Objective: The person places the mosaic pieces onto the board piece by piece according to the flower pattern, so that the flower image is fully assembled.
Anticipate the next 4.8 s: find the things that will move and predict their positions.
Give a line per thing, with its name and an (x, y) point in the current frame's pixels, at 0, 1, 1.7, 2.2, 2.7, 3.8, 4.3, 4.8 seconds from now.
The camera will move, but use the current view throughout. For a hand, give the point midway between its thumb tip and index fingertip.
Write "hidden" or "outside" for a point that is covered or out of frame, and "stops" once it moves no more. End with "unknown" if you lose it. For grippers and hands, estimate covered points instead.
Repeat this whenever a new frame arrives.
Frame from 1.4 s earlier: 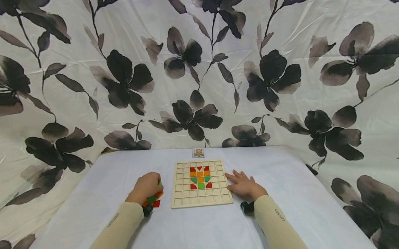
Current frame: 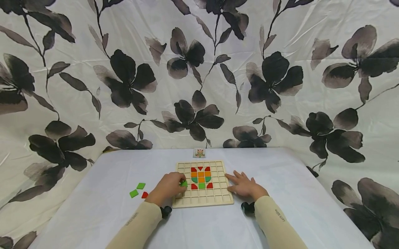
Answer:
green square tile: (141, 186) (141, 186) (141, 186) hidden hidden (157, 179) (179, 179) (197, 183)
left hand: (181, 185) (183, 186) (174, 183) (149, 180) (136, 185) (152, 180) (174, 180) (191, 183)

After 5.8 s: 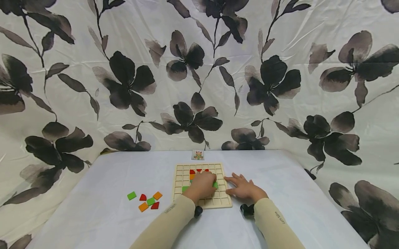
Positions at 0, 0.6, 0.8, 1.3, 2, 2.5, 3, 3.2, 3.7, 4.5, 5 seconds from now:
green square tile: (151, 201) (151, 201) (151, 201) (151, 201) (151, 201) (151, 201) (151, 201) (152, 201) (152, 201) (157, 196) (174, 192)
left hand: (209, 186) (210, 186) (210, 187) (206, 188) (180, 183) (160, 186) (148, 196) (146, 199) (146, 201) (152, 197) (170, 192)

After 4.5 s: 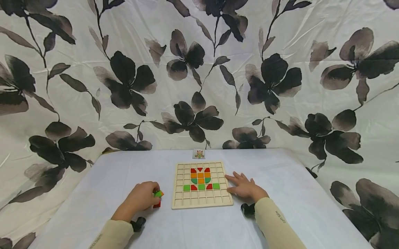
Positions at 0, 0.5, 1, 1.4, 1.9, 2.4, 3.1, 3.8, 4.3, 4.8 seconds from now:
green square tile: (158, 194) (175, 191) (188, 190) (197, 190) (202, 191) stops
left hand: (153, 195) (171, 191) (184, 191) (192, 192) (196, 193) (197, 192) (194, 193) (165, 189) (154, 194) (156, 192)

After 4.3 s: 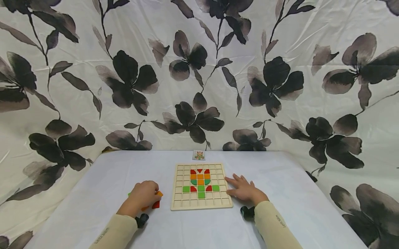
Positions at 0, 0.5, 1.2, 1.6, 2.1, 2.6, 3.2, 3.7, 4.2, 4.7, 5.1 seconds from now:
orange square tile: (160, 194) (161, 192) (178, 191) (187, 192) (195, 194) stops
orange square tile: (144, 208) (144, 208) (144, 208) (144, 208) (144, 208) (144, 208) (144, 208) (144, 208) (144, 208) (146, 204) (148, 201)
left hand: (153, 194) (156, 193) (174, 191) (183, 192) (190, 193) (190, 195) (187, 196) (165, 192) (146, 200) (140, 205) (142, 201)

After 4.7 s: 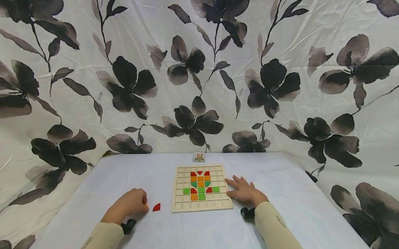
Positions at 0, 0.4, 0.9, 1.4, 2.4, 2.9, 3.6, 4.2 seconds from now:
orange square tile: (147, 206) (149, 203) (156, 197) (173, 191) (198, 190) (207, 194) (210, 197) (210, 197)
left hand: (141, 207) (143, 203) (153, 198) (170, 192) (195, 191) (202, 194) (206, 194) (202, 199)

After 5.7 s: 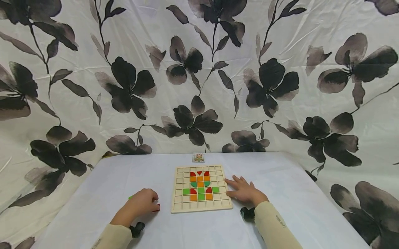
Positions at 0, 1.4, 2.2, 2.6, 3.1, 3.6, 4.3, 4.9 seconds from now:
red quarter-circle tile: (157, 207) (175, 200) (186, 199) stops
left hand: (154, 203) (169, 196) (179, 194) (179, 194) (179, 192) (164, 186) (141, 195) (142, 196)

